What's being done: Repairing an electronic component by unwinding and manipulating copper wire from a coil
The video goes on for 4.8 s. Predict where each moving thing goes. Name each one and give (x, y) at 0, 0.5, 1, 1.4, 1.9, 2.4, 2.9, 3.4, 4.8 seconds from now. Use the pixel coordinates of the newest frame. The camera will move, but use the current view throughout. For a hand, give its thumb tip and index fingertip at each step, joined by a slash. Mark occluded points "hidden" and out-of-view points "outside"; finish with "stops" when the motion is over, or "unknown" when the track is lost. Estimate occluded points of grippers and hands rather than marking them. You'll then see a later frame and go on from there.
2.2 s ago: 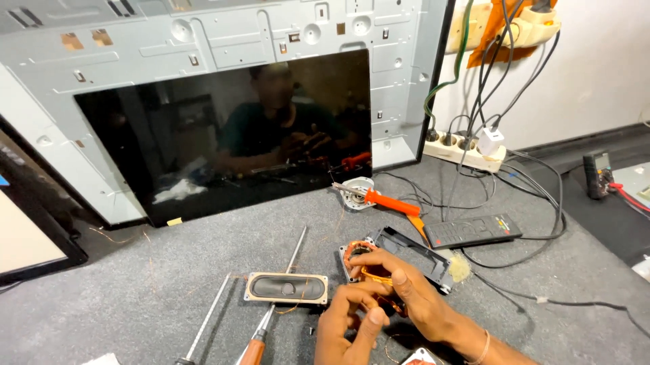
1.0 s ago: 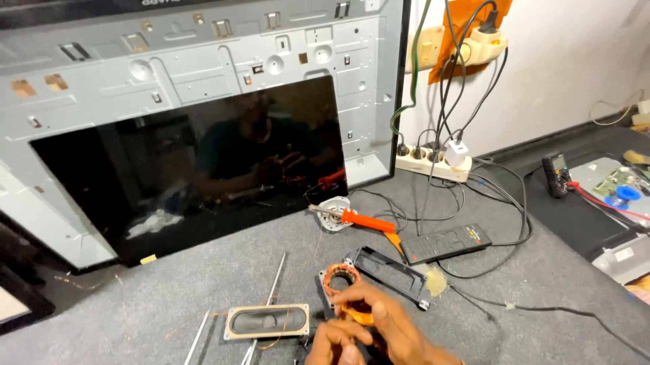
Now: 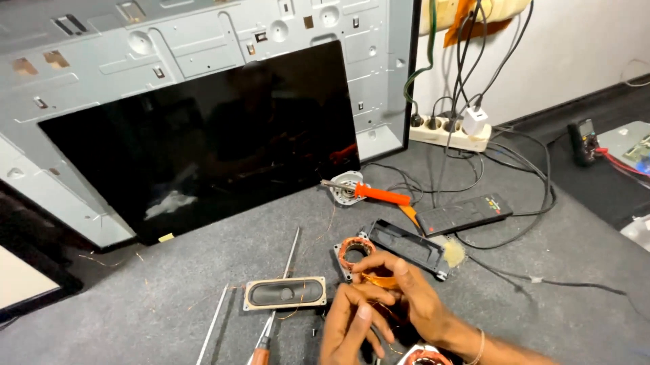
loose copper wire coil: (381, 285) (379, 287) (380, 287) (383, 282) (405, 258) (416, 252) (424, 245) (421, 251) (420, 250)
left hand: (367, 308)/(380, 309) (370, 306)/(382, 309) (376, 310)/(391, 316) (381, 311)/(395, 321) (417, 336)/(405, 360) (380, 304)/(372, 331) (324, 280)/(322, 309) (312, 272)/(305, 304) (351, 284)/(344, 293)
right hand: (402, 264)/(356, 273) (400, 270)/(357, 275) (396, 269)/(356, 274) (398, 263)/(359, 269) (433, 222)/(389, 225) (437, 213)/(394, 220) (448, 203)/(400, 214) (442, 204)/(394, 221) (445, 207)/(390, 219)

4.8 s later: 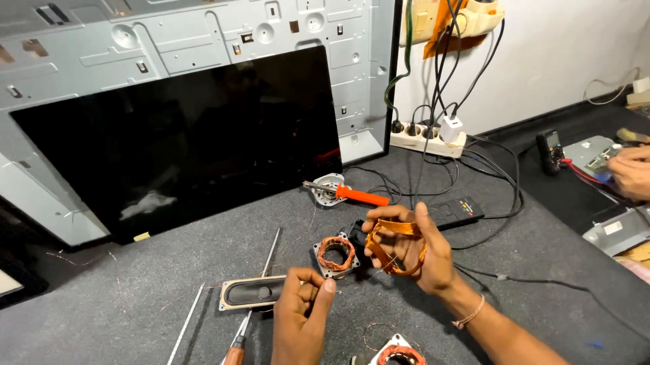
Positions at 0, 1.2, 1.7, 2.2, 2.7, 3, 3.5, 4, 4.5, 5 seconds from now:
loose copper wire coil: (396, 246) (370, 264) (346, 282) (338, 275) (336, 291) (337, 287) (334, 269) (332, 275) (335, 281) (339, 281)
left hand: (329, 281)/(322, 290) (350, 296)/(337, 278) (373, 317)/(357, 292) (333, 296)/(337, 287) (343, 298)/(333, 293) (345, 303)/(348, 295) (335, 299)/(343, 268) (330, 288)/(340, 284) (338, 288)/(342, 291) (330, 289)/(339, 287)
right hand: (420, 205)/(369, 217) (394, 238)/(350, 229) (371, 266)/(325, 248) (346, 279)/(325, 253) (341, 285)/(326, 265) (346, 269)/(329, 267) (346, 272)/(336, 255) (339, 284)/(326, 281) (340, 288)/(336, 292) (347, 280)/(344, 289)

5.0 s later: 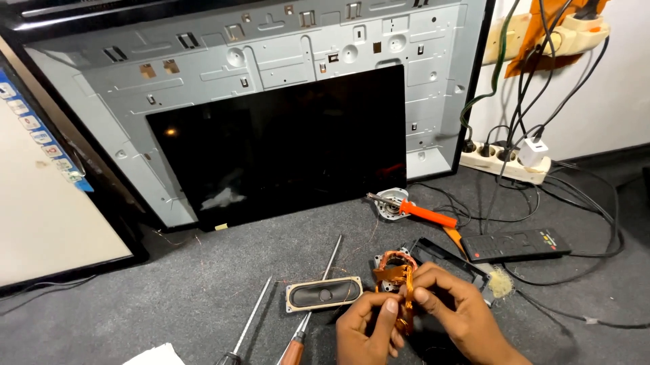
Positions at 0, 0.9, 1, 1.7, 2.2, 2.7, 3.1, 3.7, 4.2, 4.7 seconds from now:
left hand: (392, 301)/(401, 301) (395, 316)/(405, 311) (396, 315)/(406, 310) (401, 317)/(399, 325) (394, 320)/(411, 310) (407, 314)/(411, 305) (398, 303)/(411, 298) (388, 291)/(398, 304) (392, 291)/(401, 309) (381, 283)/(392, 297)
right hand: (414, 294)/(409, 303) (407, 301)/(405, 308) (407, 300)/(405, 307) (404, 305)/(404, 313) (402, 307)/(405, 316) (406, 301)/(406, 310) (407, 298)/(404, 305) (409, 300)/(442, 318) (408, 312)/(444, 330) (406, 318)/(432, 331)

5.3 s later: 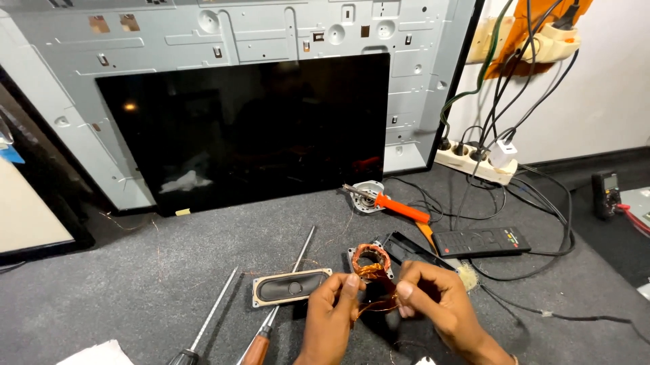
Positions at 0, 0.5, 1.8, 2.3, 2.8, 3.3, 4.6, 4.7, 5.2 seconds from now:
loose copper wire coil: (374, 287) (367, 282) (382, 299) (374, 285) (369, 288) (371, 285) (354, 278) (354, 279) (359, 276)
left hand: (355, 277)/(364, 290) (346, 275)/(354, 286) (366, 290)/(363, 301) (354, 281)/(356, 285) (351, 280)/(352, 283) (348, 279)/(349, 286) (335, 274)/(335, 279) stops
right hand: (399, 287)/(409, 308) (388, 307)/(373, 323) (429, 267)/(423, 286) (393, 307)/(401, 332) (398, 303)/(405, 329) (403, 295)/(409, 325) (400, 293)/(380, 290) (400, 290)/(378, 290) (416, 272)/(388, 270)

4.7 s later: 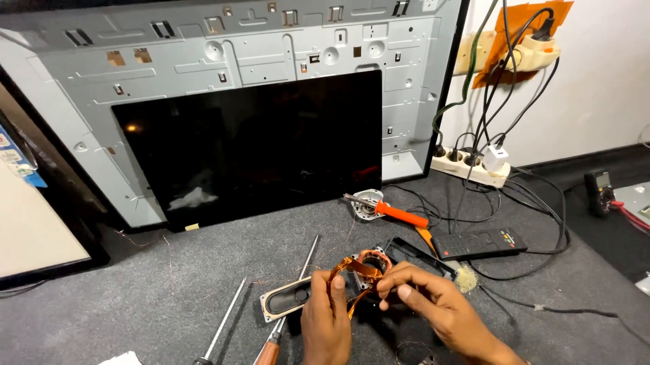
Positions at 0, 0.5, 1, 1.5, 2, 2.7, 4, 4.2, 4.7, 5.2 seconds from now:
loose copper wire coil: (356, 284) (361, 281) (355, 278) (362, 285) (365, 287) (364, 282) (388, 306) (399, 321) (397, 324) (372, 298)
left hand: (338, 280)/(339, 286) (340, 279)/(340, 285) (335, 277)/(336, 283) (341, 275)/(355, 284) (346, 275)/(357, 289) (343, 272)/(351, 290) (369, 289)/(370, 305) (388, 309)/(387, 319) (380, 306)/(378, 318) (355, 285)/(358, 300)
right hand: (400, 291)/(379, 293) (415, 274)/(388, 274) (433, 303)/(416, 312) (398, 287)/(400, 307) (412, 288)/(413, 305) (397, 299)/(402, 314) (510, 345)/outside (525, 355)/outside (512, 280)/(515, 297) (520, 240)/(505, 256)

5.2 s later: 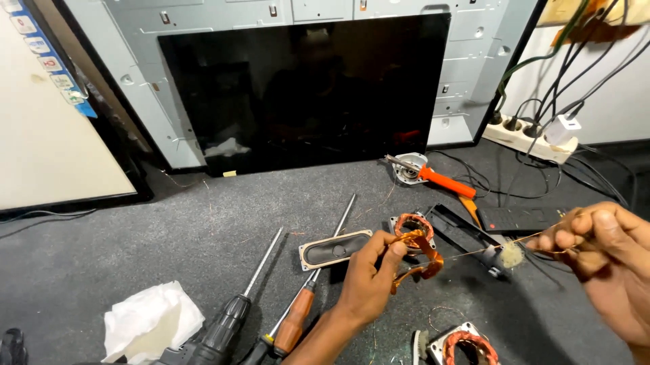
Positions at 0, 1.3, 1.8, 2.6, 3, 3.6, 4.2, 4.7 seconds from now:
left hand: (402, 244)/(401, 259) (400, 244)/(401, 257) (423, 259)/(411, 254) (400, 244)/(411, 229) (408, 251)/(414, 227) (404, 243)/(411, 229) (393, 238)/(404, 227) (387, 237)/(401, 225)
right hand: (600, 215)/(577, 231) (419, 244)/(428, 238) (422, 250)/(427, 259) (411, 267)/(424, 259) (423, 266)/(426, 254) (427, 263)/(418, 250) (417, 255)/(415, 251) (415, 267)/(410, 260)

